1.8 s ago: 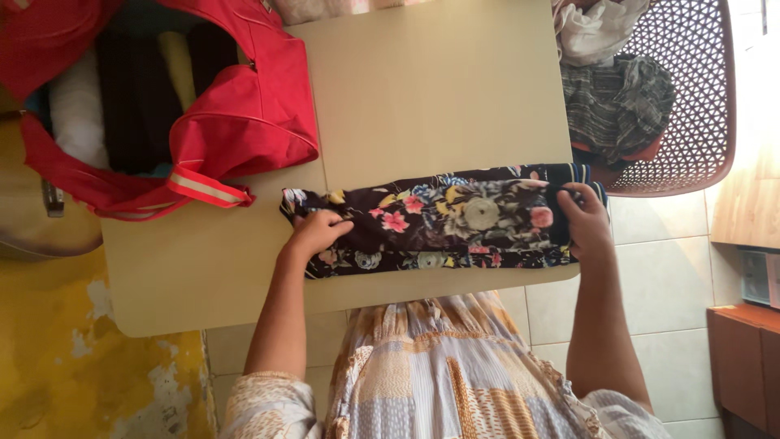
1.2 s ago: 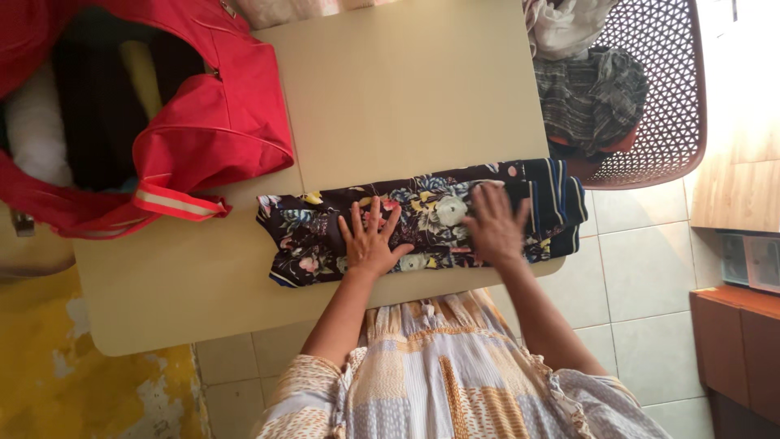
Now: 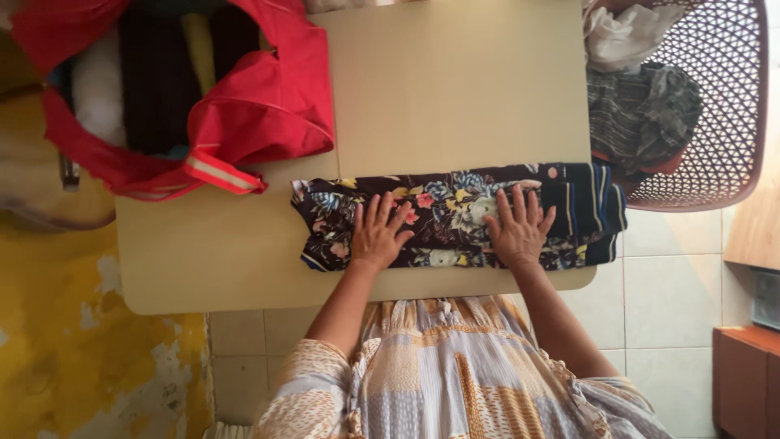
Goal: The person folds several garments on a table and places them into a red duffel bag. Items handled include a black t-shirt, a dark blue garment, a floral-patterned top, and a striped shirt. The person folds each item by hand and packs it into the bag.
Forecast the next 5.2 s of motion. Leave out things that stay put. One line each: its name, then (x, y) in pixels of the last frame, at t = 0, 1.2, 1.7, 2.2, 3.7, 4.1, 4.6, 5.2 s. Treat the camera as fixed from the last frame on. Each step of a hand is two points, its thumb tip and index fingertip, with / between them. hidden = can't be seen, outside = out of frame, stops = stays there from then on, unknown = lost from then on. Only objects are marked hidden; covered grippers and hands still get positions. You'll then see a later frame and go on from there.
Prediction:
dark floral top with striped trim: (457, 219) (466, 179) (465, 203) (463, 198) (443, 209) (444, 206) (448, 209) (450, 200)
left hand: (413, 231)/(408, 200) (359, 230)/(382, 226) (411, 231)/(409, 240) (406, 240)/(404, 235) (381, 233)/(397, 212) (398, 213)/(379, 199) (383, 189)/(379, 186) (381, 136)/(371, 141)
right hand: (488, 216)/(501, 191) (417, 269)/(397, 246) (461, 251)/(448, 248) (477, 255)/(471, 253) (479, 225)/(458, 210) (489, 215)/(497, 189) (496, 168)/(497, 150) (472, 112)/(476, 106)

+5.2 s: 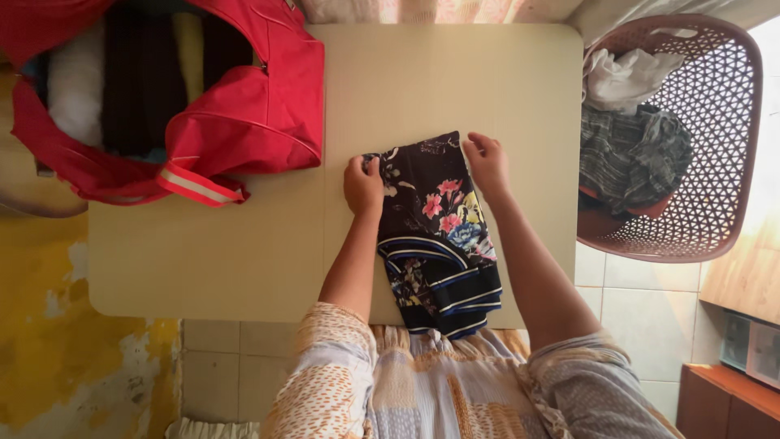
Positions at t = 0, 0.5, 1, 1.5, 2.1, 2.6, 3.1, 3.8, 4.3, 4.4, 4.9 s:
dark floral top with striped trim: (435, 232) (430, 235) (440, 231) (444, 228) (440, 228) (439, 227) (434, 205) (439, 227) stops
left hand: (374, 159)/(365, 162) (370, 170)/(369, 169) (390, 155)/(380, 163) (389, 144)/(370, 143) (428, 298)/(434, 261) (412, 277)/(420, 264) (404, 225)/(407, 230) (438, 285)/(438, 256) (446, 242)/(441, 230) (439, 239)/(429, 218) (436, 266)/(439, 223)
right hand: (468, 146)/(473, 139) (450, 144)/(458, 149) (473, 140)/(476, 146) (491, 134)/(491, 143) (469, 287)/(463, 257) (477, 285)/(460, 269) (455, 265)/(456, 237) (451, 265)/(447, 250) (448, 276)/(450, 234) (450, 267)/(447, 230) (449, 257)/(445, 222)

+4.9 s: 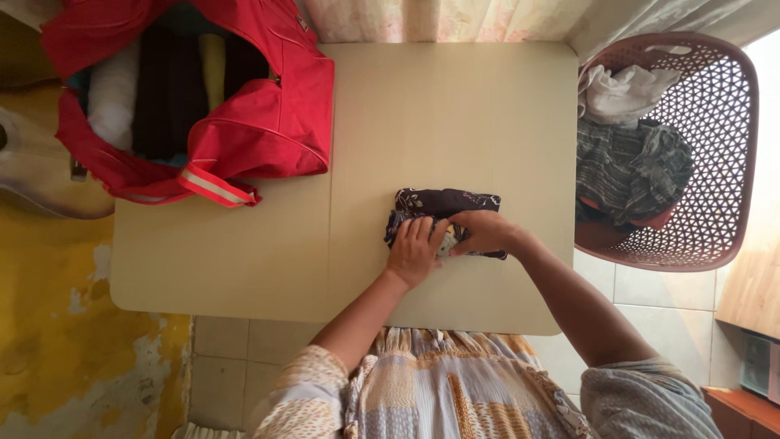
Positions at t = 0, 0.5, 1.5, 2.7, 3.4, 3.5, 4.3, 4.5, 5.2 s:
dark floral top with striped trim: (446, 223) (443, 209) (403, 243) (234, 99) (222, 99) (212, 97) (217, 86) (214, 84) (196, 77)
left hand: (441, 264)/(443, 221) (436, 235)/(435, 203) (372, 203)/(370, 204) (195, 129)/(202, 110) (230, 137)/(217, 85) (233, 144)/(217, 86) (242, 150)/(221, 100) (241, 148)/(222, 101) (260, 200)/(260, 182)
right hand: (453, 254)/(449, 222) (443, 241)/(452, 195) (400, 255)/(420, 222) (214, 80)/(261, 59) (235, 105)/(265, 78) (233, 98)/(234, 61) (228, 127)/(227, 93) (219, 135)/(208, 99) (307, 226)/(309, 211)

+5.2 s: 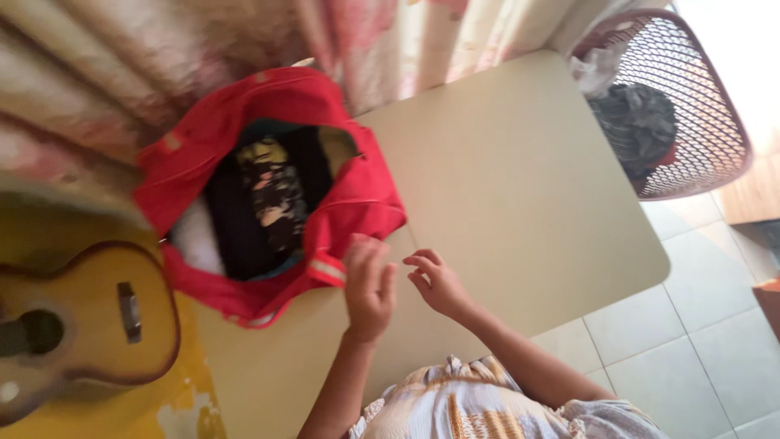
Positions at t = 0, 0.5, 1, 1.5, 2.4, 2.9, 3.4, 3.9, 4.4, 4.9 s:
gray striped shirt: (636, 128) (636, 128) (622, 103) (618, 102) (598, 156) (525, 230) (525, 228) (532, 225) (540, 226) (527, 228)
left hand: (391, 266)/(384, 250) (508, 253)/(499, 227) (590, 211)/(593, 184) (596, 204)/(603, 178) (490, 202)/(499, 196) (412, 273)/(400, 269) (502, 275)/(506, 261) (457, 233)/(454, 223) (485, 260)/(474, 246) (394, 274)/(383, 271)
right hand: (412, 277)/(407, 263) (529, 219)/(526, 212) (599, 153)/(605, 149) (617, 135)/(608, 142) (564, 263)/(564, 258) (533, 268)/(529, 267) (541, 235)/(544, 206) (551, 228)/(550, 203) stops

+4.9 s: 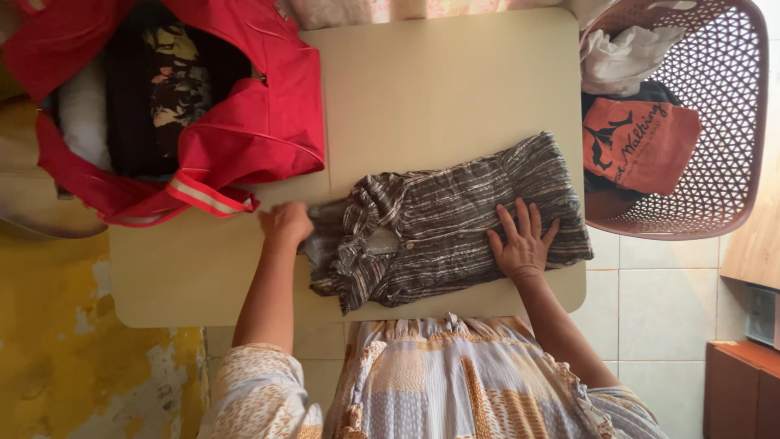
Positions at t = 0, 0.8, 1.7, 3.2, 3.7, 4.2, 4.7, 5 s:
gray striped shirt: (451, 227) (447, 224) (450, 223) (474, 199) (475, 192) (472, 190) (476, 175) (479, 178)
left hand: (313, 224)/(307, 217) (335, 257)/(327, 250) (385, 207)/(366, 198) (410, 227)/(399, 217) (478, 237)/(474, 203) (388, 220)/(425, 220) (419, 179)/(435, 197) (434, 212)/(427, 199)
right hand: (489, 233)/(499, 207) (491, 230)/(500, 205) (499, 215)/(502, 190) (516, 243)/(535, 229) (514, 237)/(530, 222) (499, 282)/(464, 257) (523, 210)/(512, 212) (521, 216)/(518, 218)

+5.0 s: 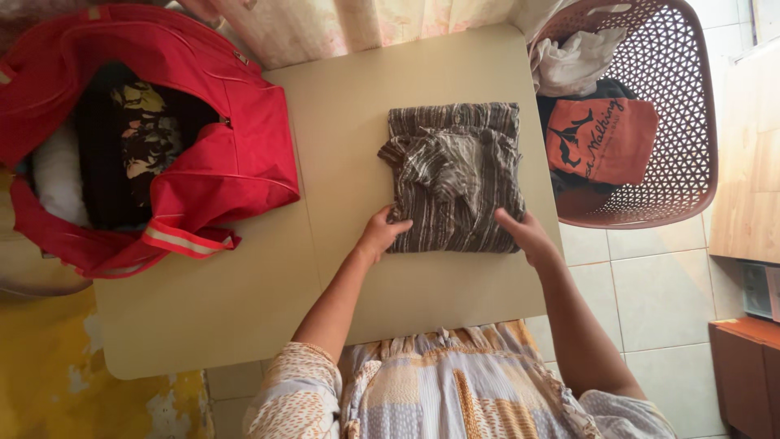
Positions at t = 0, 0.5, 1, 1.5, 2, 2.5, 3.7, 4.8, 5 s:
gray striped shirt: (455, 180) (455, 188) (454, 187) (451, 187) (453, 186) (452, 186) (449, 187) (446, 203) (447, 201)
left hand: (414, 219)/(408, 207) (411, 209)/(386, 191) (436, 263)/(434, 231) (449, 274)/(450, 241) (400, 236)/(400, 239) (460, 231)/(462, 201) (465, 268)/(481, 241) (447, 271)/(463, 245) (433, 268)/(443, 255)
right hand: (501, 211)/(500, 213) (494, 218)/(525, 191) (484, 158)/(488, 158) (420, 168)/(422, 159) (495, 185)/(497, 178) (498, 187)/(491, 183) (483, 147)/(488, 144) (466, 281)/(464, 237) (467, 269)/(458, 243)

